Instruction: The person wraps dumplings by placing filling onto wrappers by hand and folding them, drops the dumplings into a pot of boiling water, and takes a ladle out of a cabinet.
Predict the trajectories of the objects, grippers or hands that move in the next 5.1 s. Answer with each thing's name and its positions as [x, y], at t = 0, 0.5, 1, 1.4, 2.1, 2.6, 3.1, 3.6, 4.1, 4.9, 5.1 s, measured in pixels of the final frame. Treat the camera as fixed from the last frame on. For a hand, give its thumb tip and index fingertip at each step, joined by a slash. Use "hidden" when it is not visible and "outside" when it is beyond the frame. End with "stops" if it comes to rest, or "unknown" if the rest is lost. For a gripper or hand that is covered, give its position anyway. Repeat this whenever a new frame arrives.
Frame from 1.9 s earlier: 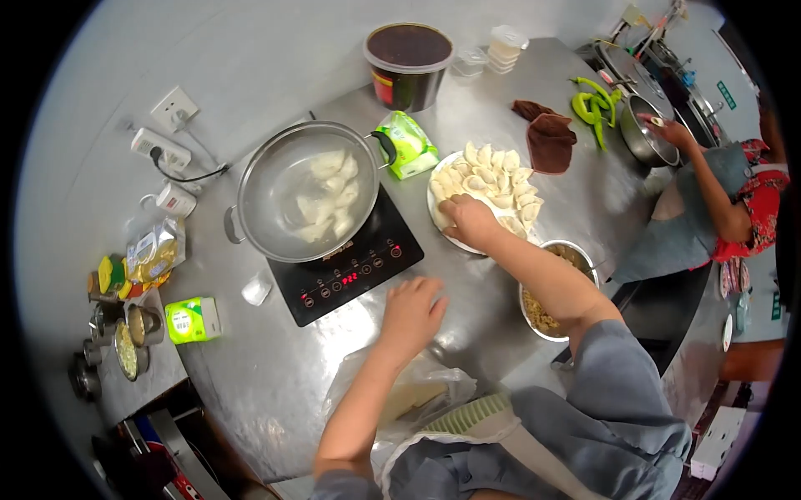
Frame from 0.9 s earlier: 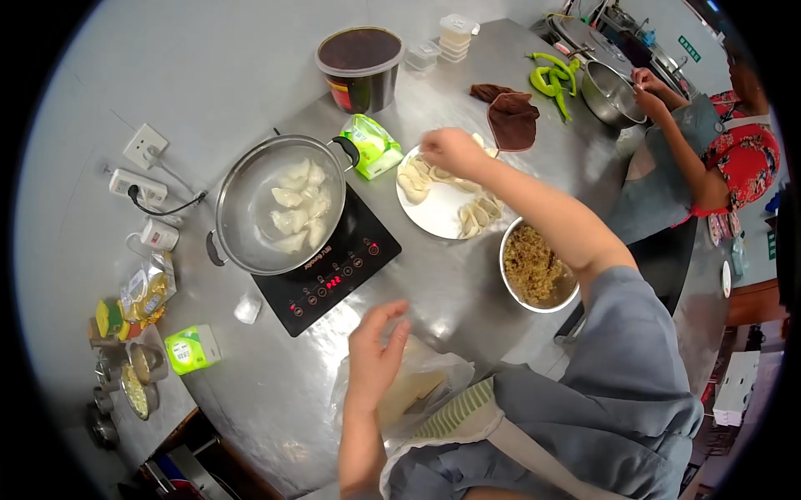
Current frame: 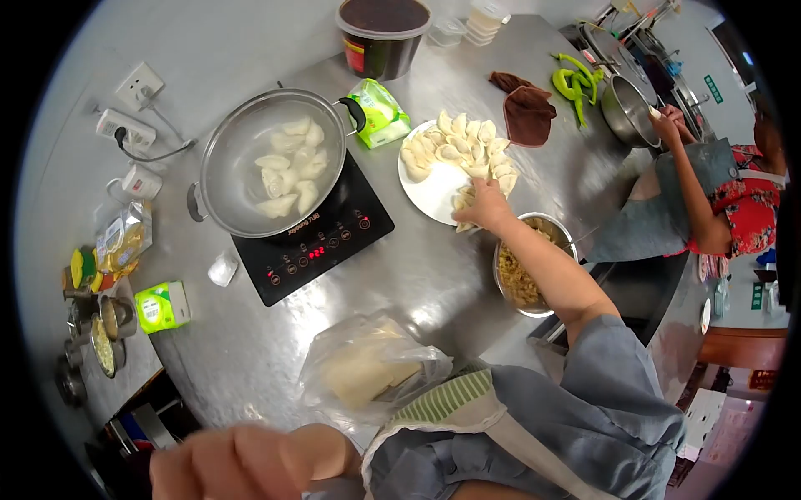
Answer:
second handful of dumplings: [464, 206] [399, 142] [225, 179] [260, 186] hidden hidden hidden hidden hidden hidden hidden
third handful of dumplings: [464, 151] [464, 151] [464, 151] [462, 149] [459, 146] [454, 151] [455, 152] [450, 157] [428, 107] hidden hidden
left hand: outside [245, 346]/[245, 337] [275, 363]/[252, 349] [272, 358]/[251, 347] [267, 357]/[250, 345] [264, 357]/[249, 345] unknown
right hand: [458, 216]/[475, 186] [400, 159]/[403, 124] [237, 184]/[221, 175] [390, 108]/[386, 90] [453, 154]/[456, 137] [453, 160]/[452, 145] [453, 166]/[449, 146] [455, 171]/[448, 151] [432, 111]/[432, 108] [248, 78]/[247, 71] [408, 2]/[396, 3]

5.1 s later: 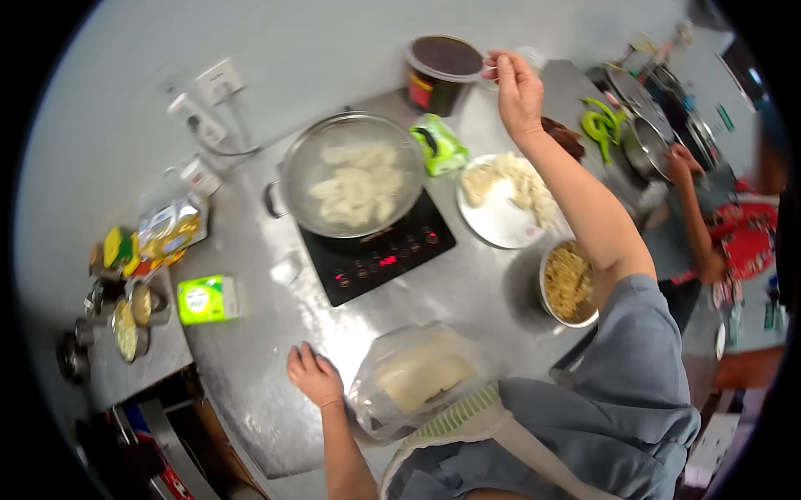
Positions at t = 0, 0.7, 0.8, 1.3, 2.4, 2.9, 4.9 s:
left hand: [319, 359]/[305, 345] [321, 356]/[308, 343] [321, 356]/[307, 343] [320, 354]/[306, 342] [319, 355]/[305, 342] [317, 357]/[303, 344] [373, 433]/[355, 421]
right hand: [500, 59]/[489, 57] [532, 206]/[523, 189] [529, 204]/[521, 186] [526, 201]/[518, 178] [471, 209]/[483, 195] [460, 190]/[467, 181] outside

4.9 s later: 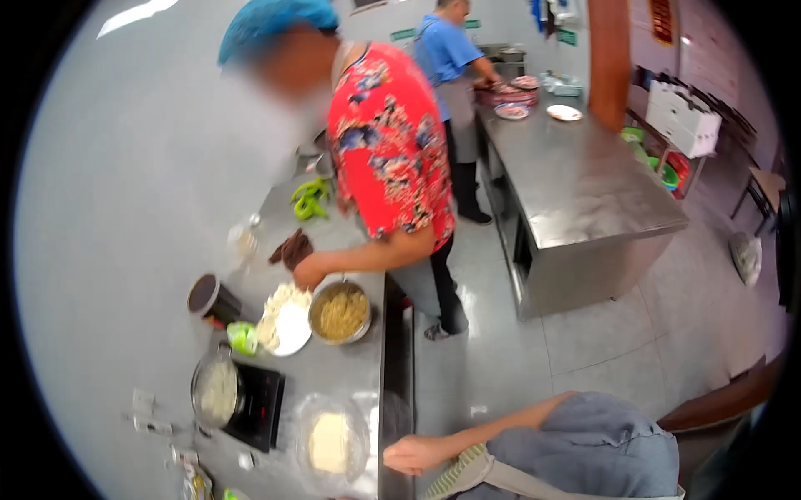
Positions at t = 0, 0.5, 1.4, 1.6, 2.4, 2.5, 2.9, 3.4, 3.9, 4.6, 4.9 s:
left hand: [338, 495]/[325, 496] outside outside outside [605, 363]/[599, 358] [626, 329]/[620, 325] [740, 278]/[737, 278] [733, 262]/[731, 261] unknown
right hand: [390, 461]/[405, 466] outside outside [470, 491]/[478, 496] [713, 316]/[711, 313] [720, 305]/[719, 302] [751, 290]/[750, 289] [772, 281]/[770, 281] [766, 345]/[765, 348] unknown

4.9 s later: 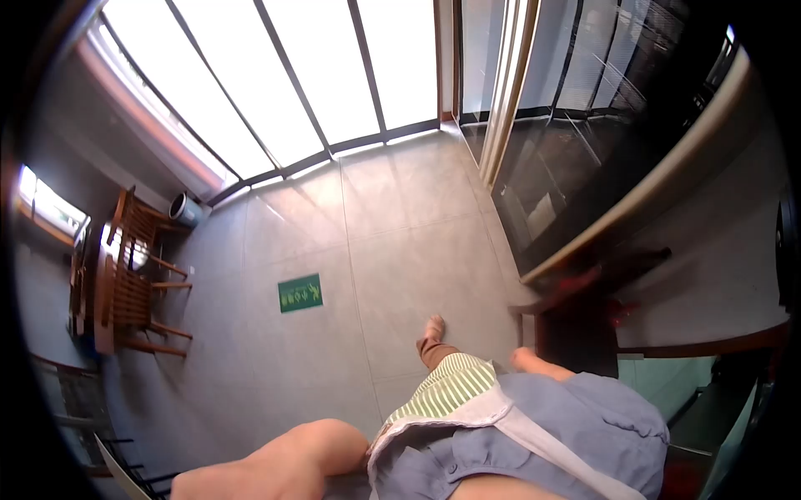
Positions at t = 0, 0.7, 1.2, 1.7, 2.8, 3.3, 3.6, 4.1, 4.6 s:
glass cabinet door: [595, 150] [595, 150] [586, 46] [566, 48] [510, 102] [531, 127] [533, 97] [458, 97] [526, 31]
steel ladle: hidden hidden hidden hidden [561, 103] [568, 119] [566, 106] [418, 140] [316, 251]
left hand: outside [444, 40]/[449, 42] [502, 38]/[504, 30] [496, 36]/[503, 30] [534, 119]/[539, 121] [550, 137]/[550, 131] [542, 120]/[546, 112] [386, 125]/[401, 128] [317, 214]/[329, 224]
right hand: [512, 363]/[513, 363] [483, 175]/[480, 182] [501, 56]/[517, 52] [496, 45]/[508, 52] [381, 181]/[377, 196] [368, 192]/[363, 208] [379, 184]/[373, 202] [373, 196]/[366, 218] [319, 144]/[335, 149]

